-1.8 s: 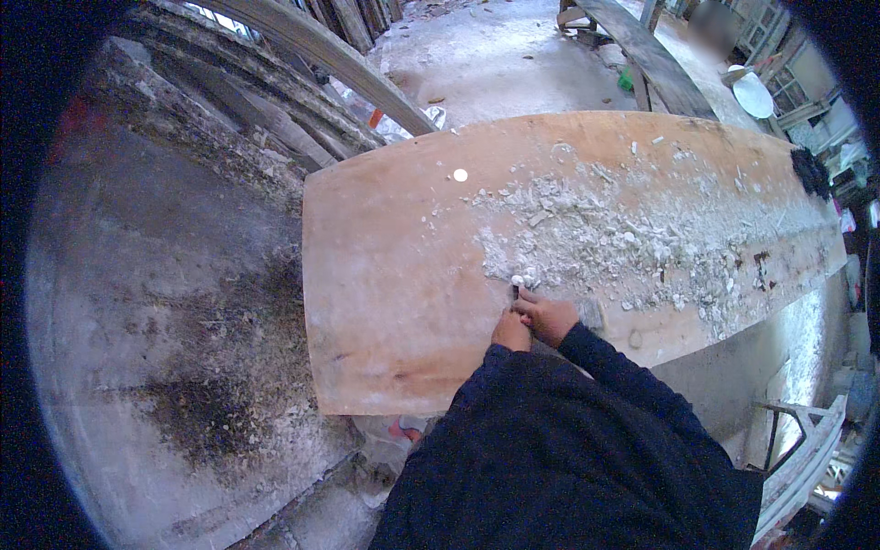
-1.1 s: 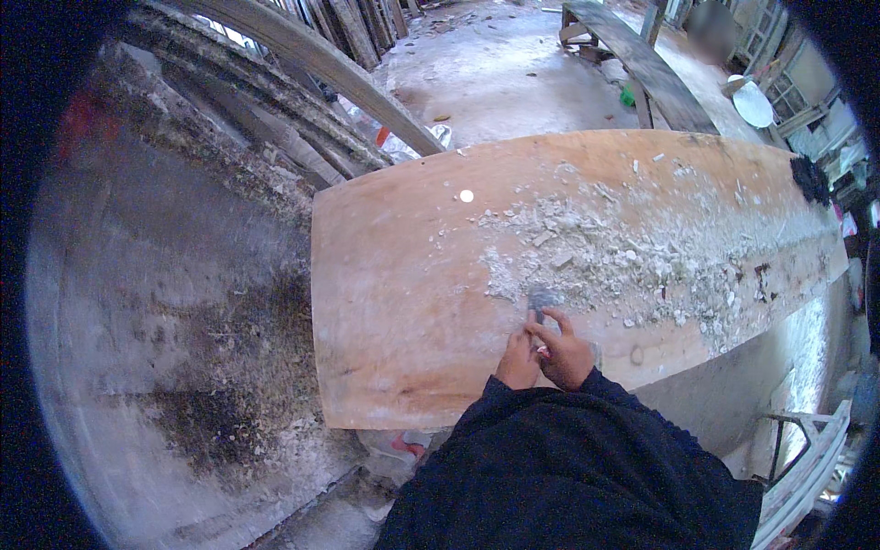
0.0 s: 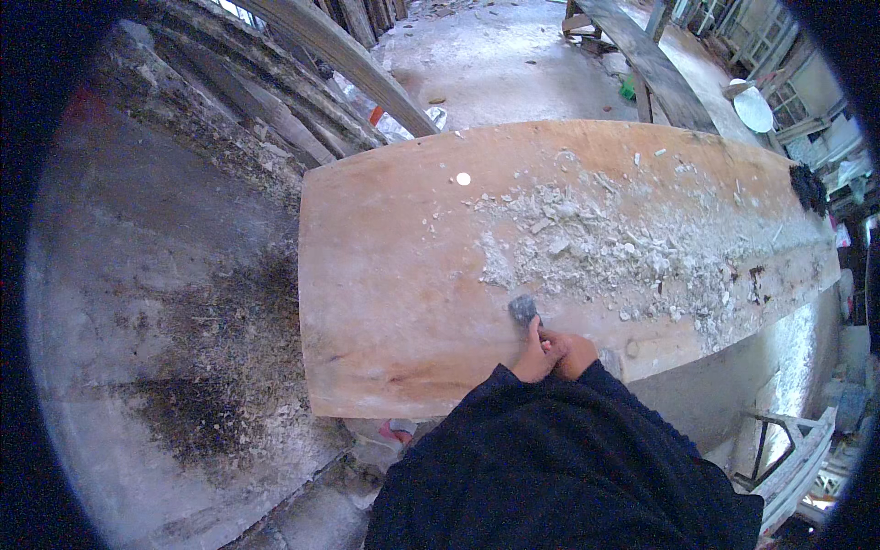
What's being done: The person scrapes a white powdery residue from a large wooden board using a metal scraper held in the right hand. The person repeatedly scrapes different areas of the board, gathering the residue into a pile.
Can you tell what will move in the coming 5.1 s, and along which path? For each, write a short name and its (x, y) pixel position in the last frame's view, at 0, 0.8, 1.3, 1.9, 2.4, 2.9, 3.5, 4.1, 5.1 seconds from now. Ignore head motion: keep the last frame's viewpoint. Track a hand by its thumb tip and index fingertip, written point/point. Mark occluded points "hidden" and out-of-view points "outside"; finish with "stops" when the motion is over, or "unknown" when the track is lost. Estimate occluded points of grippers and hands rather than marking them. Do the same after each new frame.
metal scraper: (529, 320) (509, 288) (503, 283) (491, 243) (498, 299) (497, 274) (504, 253) (563, 329) (536, 243)
left hand: (564, 340)/(532, 316) (533, 300)/(510, 279) (522, 288)/(503, 276) (516, 252)/(494, 242) (530, 317)/(501, 300) (524, 286)/(508, 271) (530, 264)/(514, 249) (592, 351)/(572, 334) (568, 262)/(549, 240)
right hand: (541, 346)/(536, 330) (513, 302)/(511, 291) (509, 304)/(511, 296) (498, 273)/(502, 266) (507, 326)/(506, 315) (508, 300)/(510, 293) (514, 275)/(517, 269) (567, 356)/(567, 346) (545, 261)/(547, 256)

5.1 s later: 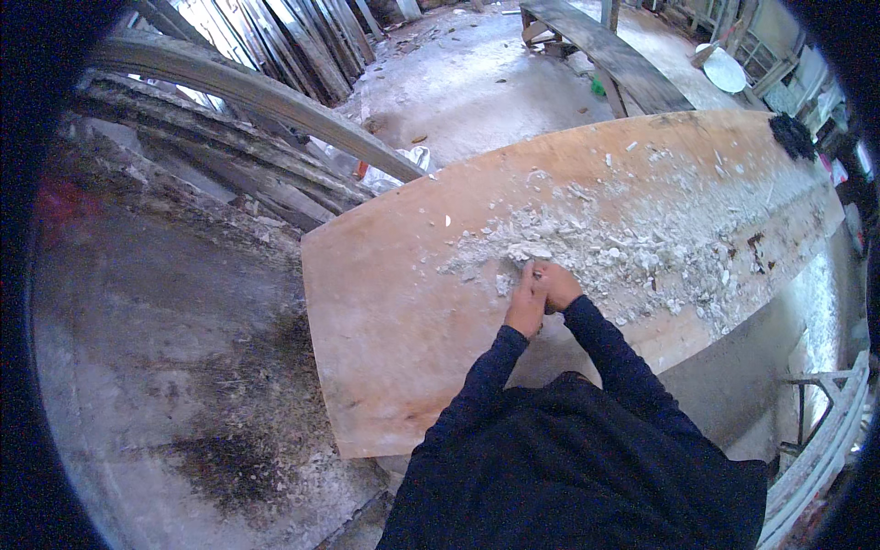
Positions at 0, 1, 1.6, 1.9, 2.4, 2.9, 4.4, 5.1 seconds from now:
metal scraper: (520, 269) (510, 270) (576, 326) (545, 265) (595, 330) (586, 333) (574, 337) (560, 316)
small paintbrush: hidden (577, 300) (636, 371) (643, 375) (655, 381) (644, 382) (639, 382) hidden
left hand: (551, 282)/(532, 263) (534, 287)/(524, 282) (606, 367)/(593, 343) (573, 286)/(560, 279) (618, 367)/(608, 353) (611, 365)/(597, 337) (603, 371)/(589, 358) (589, 346)/(576, 335)
right hand: (533, 285)/(534, 278) (510, 286)/(518, 282) (579, 349)/(580, 329) (546, 277)/(554, 274) (600, 354)/(601, 336) (587, 342)/(589, 333) (578, 358)/(580, 341) (565, 337)/(567, 326)

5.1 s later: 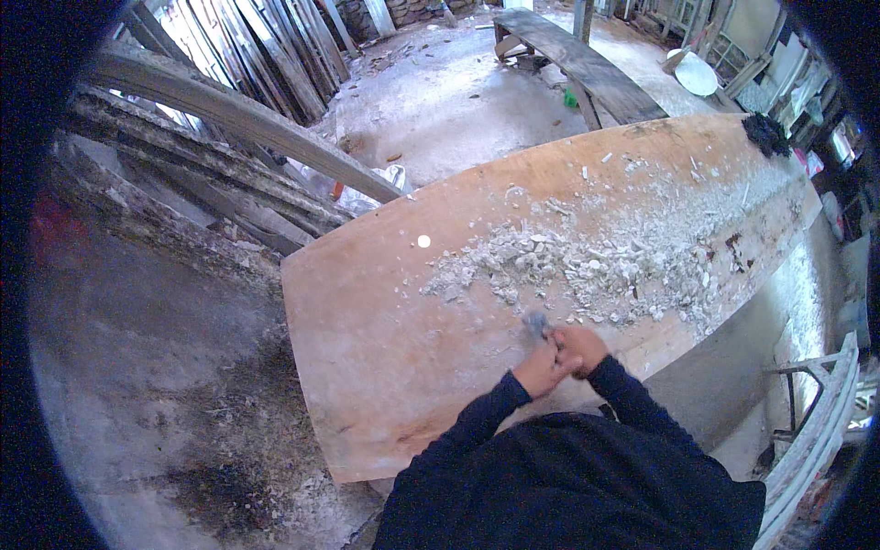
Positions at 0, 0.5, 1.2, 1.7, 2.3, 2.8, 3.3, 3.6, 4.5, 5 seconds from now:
metal scraper: (540, 330) (501, 285) (482, 304) (479, 325) (454, 341) (357, 436) (385, 433) (380, 430) (424, 418) (431, 421)
small paintbrush: hidden hidden hidden hidden (477, 366) (392, 379) (530, 309) (513, 331) (615, 291) (396, 304)
left hand: (571, 357)/(557, 347) (535, 304)/(517, 294) (524, 334)/(507, 319) (515, 349)/(505, 348) (459, 359)/(461, 346) (376, 445)/(366, 437) (392, 446)/(383, 435) (390, 445)/(383, 434) (437, 435)/(426, 420) (444, 440)/(432, 426)
right hand: (547, 350)/(548, 339) (511, 303)/(513, 292) (498, 329)/(498, 318) (494, 345)/(495, 334) (468, 369)/(463, 354) (396, 370)/(401, 368) (542, 297)/(545, 299) (524, 330)/(527, 330) (616, 293)/(617, 287) (396, 306)/(402, 300)

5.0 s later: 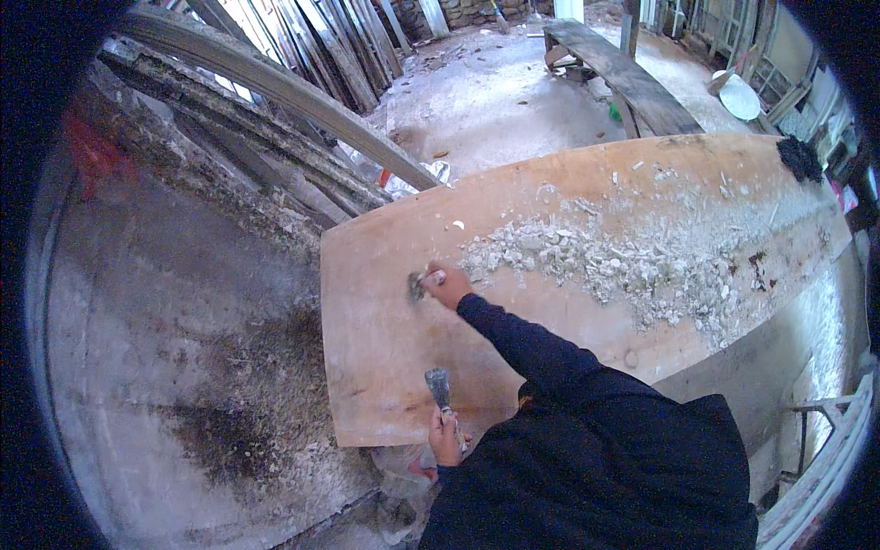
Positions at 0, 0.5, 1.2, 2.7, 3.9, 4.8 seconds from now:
metal scraper: (441, 397) (446, 365) (449, 363) (545, 367) (582, 368) (559, 375)
small paintbrush: (425, 282) (593, 251) (477, 266) (684, 279) (662, 351) (656, 361)
left hand: (451, 417)/(442, 403) (453, 385)/(448, 373) (456, 382)/(450, 370) (542, 390)/(539, 374) (590, 393)/(575, 378) (568, 408)/(552, 394)
right hand: (424, 284)/(431, 279) (600, 243)/(602, 244) (491, 266)/(494, 260) (682, 275)/(686, 274) (673, 348)/(672, 341) (665, 361)/(663, 355)

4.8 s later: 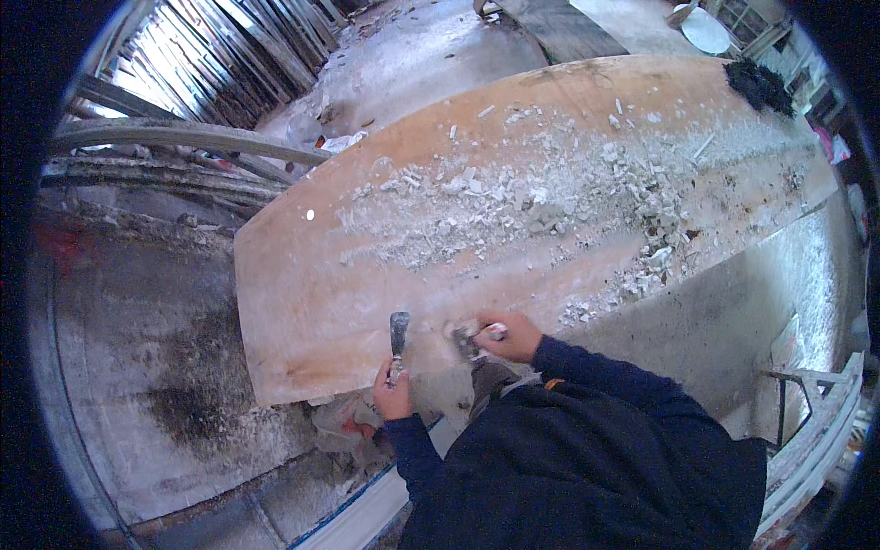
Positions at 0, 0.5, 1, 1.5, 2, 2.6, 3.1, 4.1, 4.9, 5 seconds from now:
metal scraper: (397, 344) (423, 351) (419, 346) (429, 330) (429, 348) (425, 331) (408, 350) (384, 337) stops
small paintbrush: (474, 338) (697, 243) (667, 277) (521, 299) (717, 186) (552, 207) (544, 202) (435, 239) (456, 281) (471, 273)
left hand: (406, 376)/(392, 362) (426, 380)/(412, 366) (421, 376)/(408, 359) (428, 365)/(413, 348) (431, 378)/(417, 363) (429, 363)/(414, 347) (415, 379)/(399, 366) (389, 365)/(377, 351) stops
right hand: (485, 339)/(489, 331) (689, 250)/(692, 239) (672, 269)/(676, 265) (535, 296)/(538, 290) (713, 187)/(715, 184) (558, 205)/(565, 202) (549, 208)/(552, 198) (451, 237)/(453, 231) (464, 274)/(468, 273) (484, 265)/(489, 264)

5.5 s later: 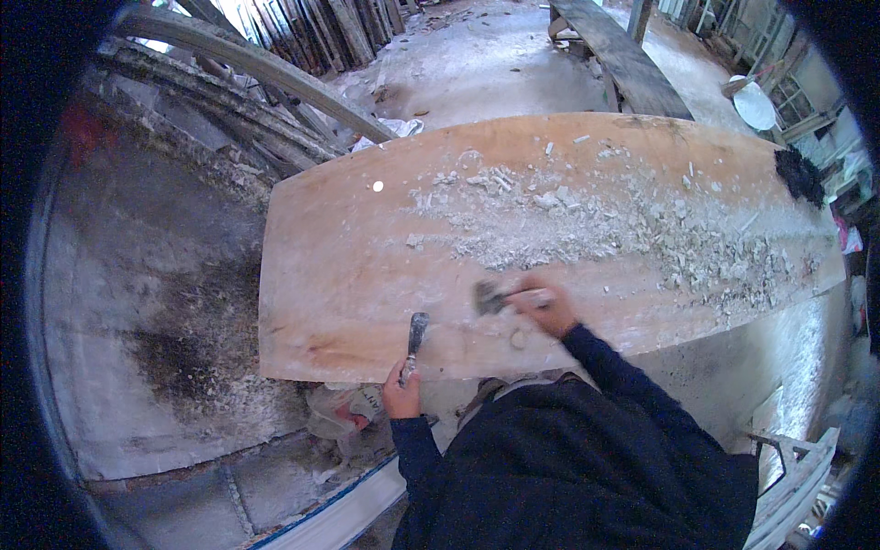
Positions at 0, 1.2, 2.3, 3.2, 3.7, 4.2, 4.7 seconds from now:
metal scraper: (415, 342) (348, 359) (404, 432) (296, 352) (342, 346) (409, 316) (438, 303)
small paintbrush: (502, 298) (407, 359) (499, 364) (340, 333) (662, 301) (506, 325) (600, 292)
left hand: (416, 374)/(403, 360) (360, 389)/(341, 371) (415, 455)/(397, 439) (306, 379)/(292, 360) (346, 376)/(335, 355) (396, 349)/(392, 323) (441, 333)/(436, 308)
right hand: (518, 300)/(522, 295) (418, 360)/(423, 352) (513, 362)/(517, 353) (349, 334)/(356, 327) (657, 288)/(663, 290) (522, 320)/(527, 320) (612, 298)/(614, 300)

